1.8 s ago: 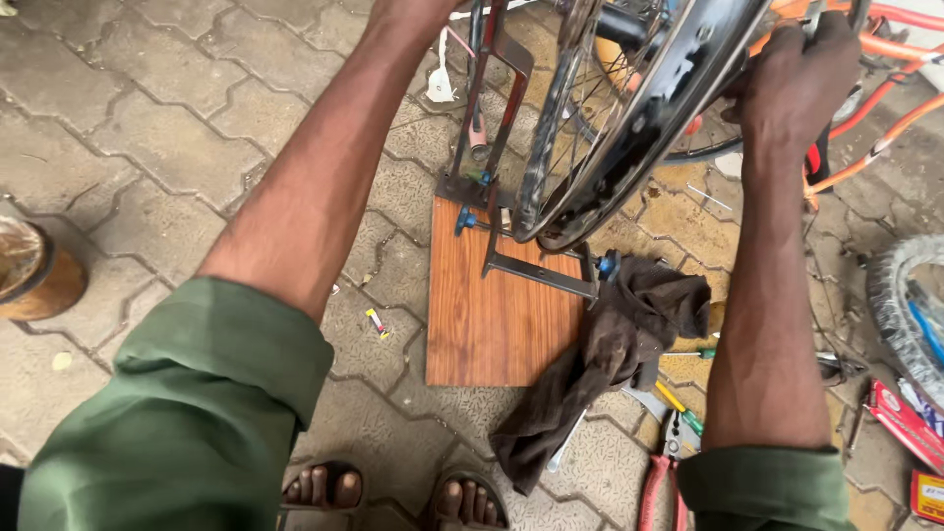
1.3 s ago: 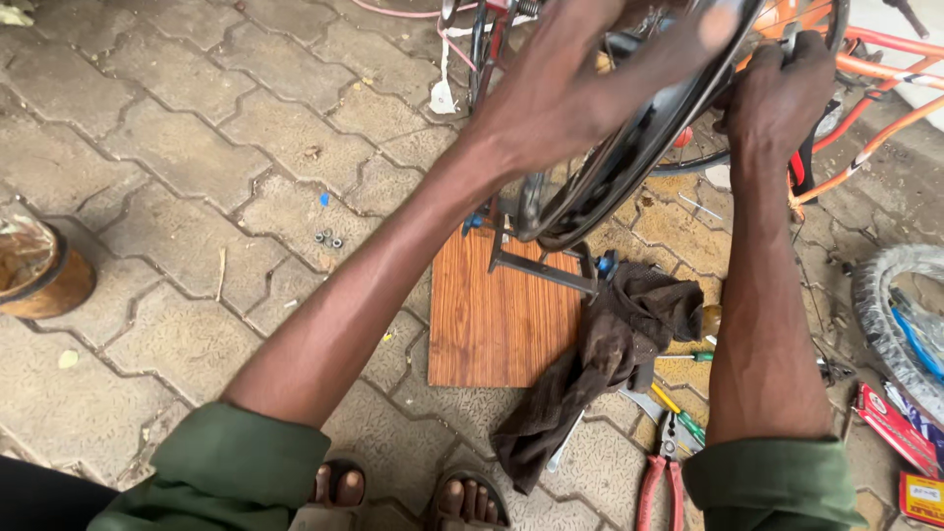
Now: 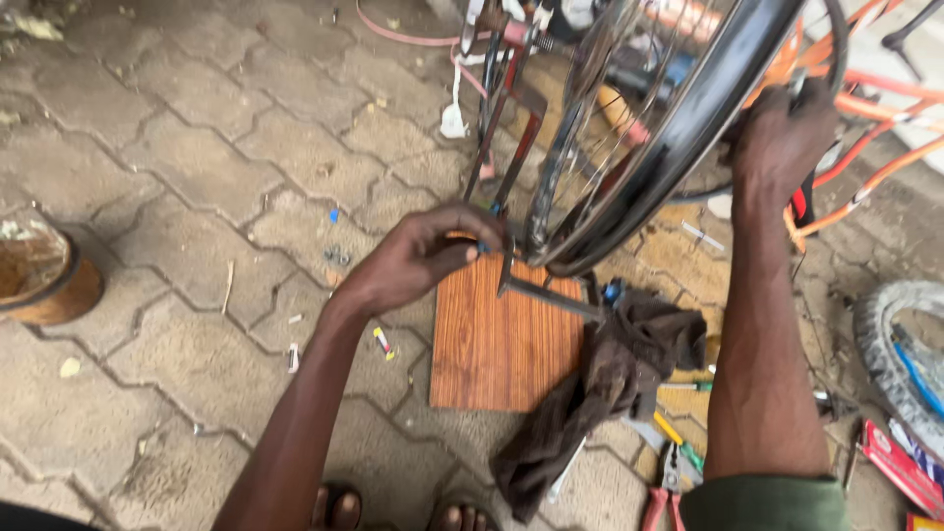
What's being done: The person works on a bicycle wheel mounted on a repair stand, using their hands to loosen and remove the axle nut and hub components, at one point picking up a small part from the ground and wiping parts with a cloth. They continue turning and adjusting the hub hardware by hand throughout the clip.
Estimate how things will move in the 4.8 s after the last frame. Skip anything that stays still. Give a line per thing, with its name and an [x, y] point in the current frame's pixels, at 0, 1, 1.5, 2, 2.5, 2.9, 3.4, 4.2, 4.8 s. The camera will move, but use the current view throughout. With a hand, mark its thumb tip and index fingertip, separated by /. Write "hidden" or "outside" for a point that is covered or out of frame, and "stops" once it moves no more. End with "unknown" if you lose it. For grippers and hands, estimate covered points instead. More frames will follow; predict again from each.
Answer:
black-rimmed spoked bicycle wheel: [656, 96] [650, 108] [644, 113] [648, 114] [647, 115] [647, 119] [645, 120] [665, 91] [652, 112]
round silver spoke key: [798, 81] [797, 88] [795, 90] [799, 84] [800, 82] [802, 81] [803, 80] [793, 87] [749, 206]
left hand: [492, 251]/[504, 237] [467, 215]/[480, 215] [658, 146]/[641, 77] [741, 126]/[733, 38] [732, 113]/[735, 45] [728, 116]/[719, 53] [653, 176]/[606, 177] [628, 199]/[600, 207] [615, 202]/[592, 192]
right hand: [782, 97]/[774, 96] [778, 102]/[772, 91] [781, 104]/[776, 90] [780, 78]/[773, 93] [784, 86]/[776, 94] [780, 100]/[778, 89] [779, 103]/[775, 93] [776, 100]/[763, 103] [744, 209]/[734, 206]

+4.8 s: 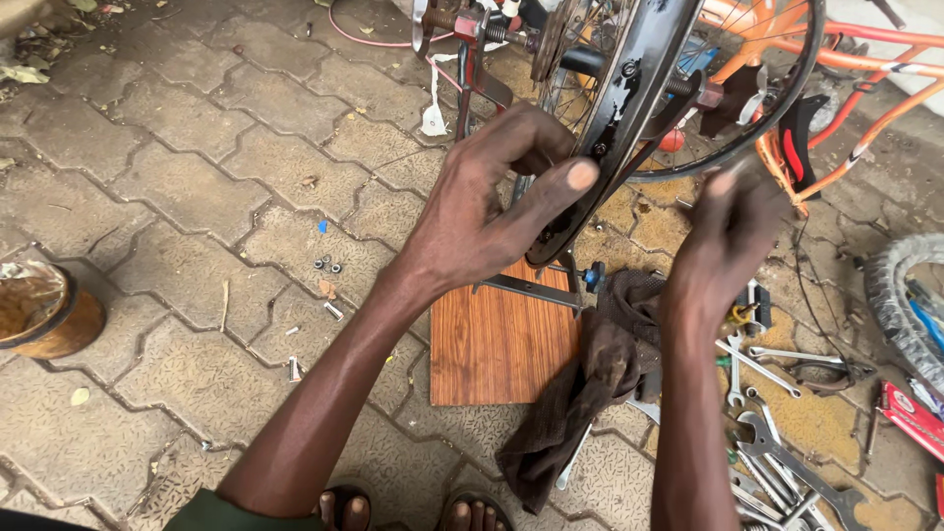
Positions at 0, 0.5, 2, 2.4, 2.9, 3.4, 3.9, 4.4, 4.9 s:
black-rimmed spoked bicycle wheel: [608, 89] [581, 100] [598, 86] [606, 76] [606, 75] [612, 69] [614, 62] stops
round silver spoke key: [730, 174] [628, 229] hidden hidden hidden hidden hidden hidden hidden
left hand: [580, 183]/[560, 176] [497, 273]/[500, 236] [539, 226]/[542, 193] [543, 223]/[536, 211] [546, 221]/[545, 219] [538, 217]/[545, 215] [567, 203]/[572, 189] [571, 207]/[564, 201] [567, 206]/[559, 198]
right hand: [725, 178]/[717, 176] [605, 248]/[676, 206] [619, 105]/[644, 55] [686, 26]/outside [620, 8]/[672, 4] [623, 45]/[662, 71] [661, 31]/outside [684, 2]/outside outside

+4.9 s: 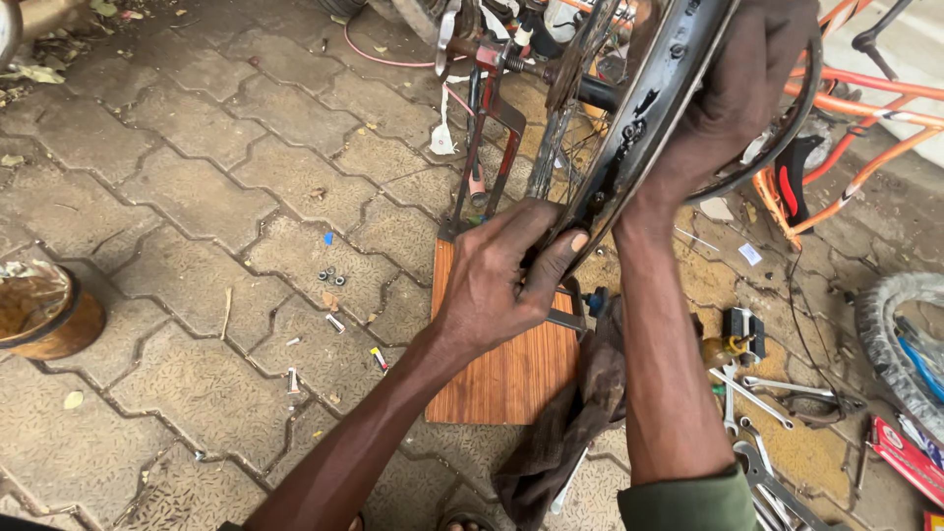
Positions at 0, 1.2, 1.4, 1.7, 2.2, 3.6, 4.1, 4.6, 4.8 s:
left hand: [573, 236]/[565, 227] [576, 241]/[572, 226] [576, 237]/[567, 232] [573, 244]/[563, 238] [575, 239]/[565, 233] [596, 207]/[590, 186] [591, 207]/[584, 188] [600, 186]/[591, 153] [592, 197]/[583, 143]
right hand: [663, 12]/[694, 13] [659, 116]/[659, 77] [680, 80]/[633, 68] [619, 116]/[637, 55] [620, 75]/[665, 99] [631, 63]/[686, 42] [639, 91]/[705, 89] [674, 87]/[700, 79] [664, 118]/[708, 91]

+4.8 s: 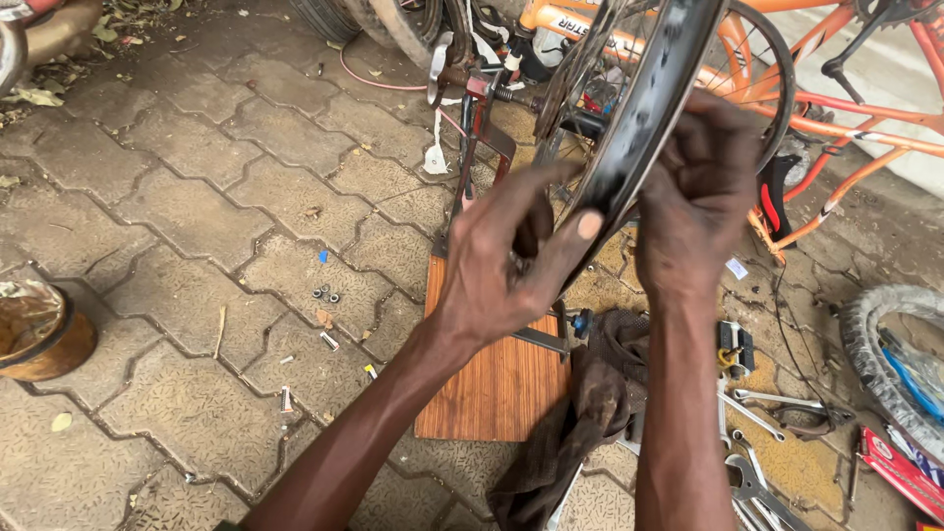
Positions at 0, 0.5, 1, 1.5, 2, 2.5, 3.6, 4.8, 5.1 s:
black-rimmed spoked bicycle wheel: [614, 127] [613, 125] [614, 124] [606, 125] [598, 147] [590, 168] [610, 165] [596, 171] [597, 175]
left hand: [580, 216]/[571, 164] [574, 227]/[573, 206] [576, 226]/[575, 202] [560, 227]/[568, 206] [529, 247]/[528, 256] [463, 206]/[498, 222] [452, 239]/[475, 271] [613, 218]/[603, 124] [590, 244]/[597, 178]
right hand: [646, 141]/[686, 116] [655, 92]/[645, 76] [606, 73]/[654, 85] [623, 129]/[645, 148] [730, 116]/[750, 125] [704, 117]/[729, 119] [712, 105]/[728, 118] [728, 113]/[737, 124] [713, 114]/[728, 130]

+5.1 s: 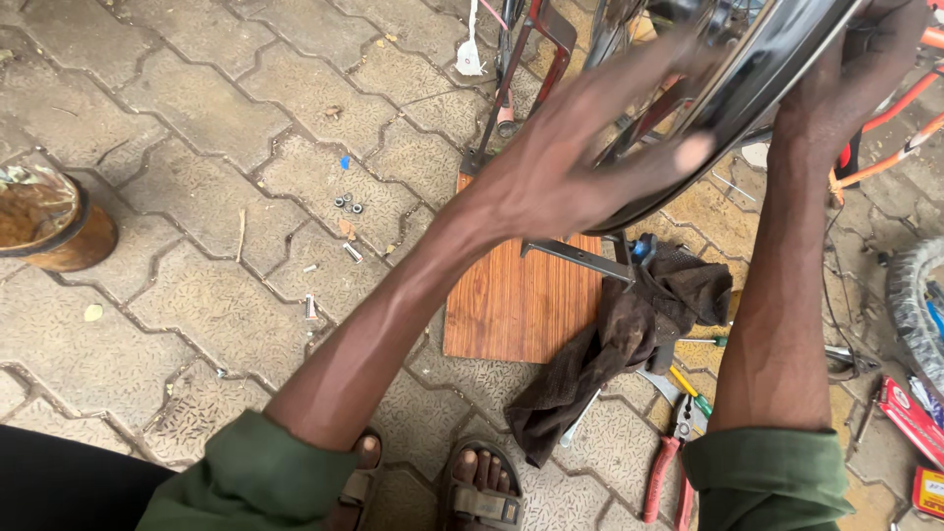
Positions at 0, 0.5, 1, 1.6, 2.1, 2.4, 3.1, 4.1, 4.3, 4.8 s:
black-rimmed spoked bicycle wheel: [701, 59] [702, 55] [705, 54] [710, 55] [704, 60] [699, 62] [723, 31] [665, 61] [643, 65] [689, 29]
round silver spoke key: hidden hidden hidden hidden hidden hidden outside [670, 180] [685, 159] [750, 54]
left hand: [680, 147]/[694, 66] [662, 140]/[612, 135] [711, 139]/[659, 132] [705, 147]/[646, 143] [703, 142]/[687, 83] [673, 165]/[624, 156] [687, 105]/[646, 99] [579, 223]/[566, 184] [545, 222]/[545, 199] [603, 167]/[596, 160]
right hand: [831, 1]/[846, 23] outside/[850, 22] outside/[851, 17] outside/[853, 17] outside/[850, 14] outside/[848, 12] [822, 13]/[842, 20] [643, 198]/[704, 154] [649, 172]/[708, 126] [711, 81]/[781, 26]

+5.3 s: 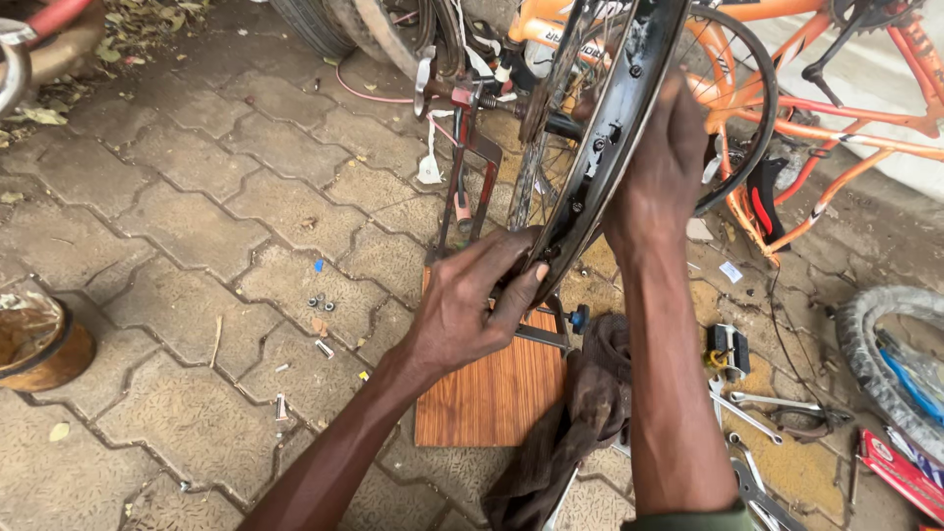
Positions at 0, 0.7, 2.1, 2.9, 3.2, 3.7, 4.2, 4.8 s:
left hand: [529, 264]/[536, 232] [537, 267]/[546, 238] [563, 241]/[552, 175] [558, 243]/[560, 176] [559, 241]/[562, 181] [578, 236]/[557, 154] [566, 253]/[557, 196] [566, 260]/[569, 222]
right hand: [647, 81]/[613, 67] [609, 74]/[657, 75] [633, 118]/[651, 96] [604, 94]/[645, 94] [656, 92]/[641, 90] [650, 120]/[675, 98] [651, 96]/[634, 70] [593, 123]/[650, 122]

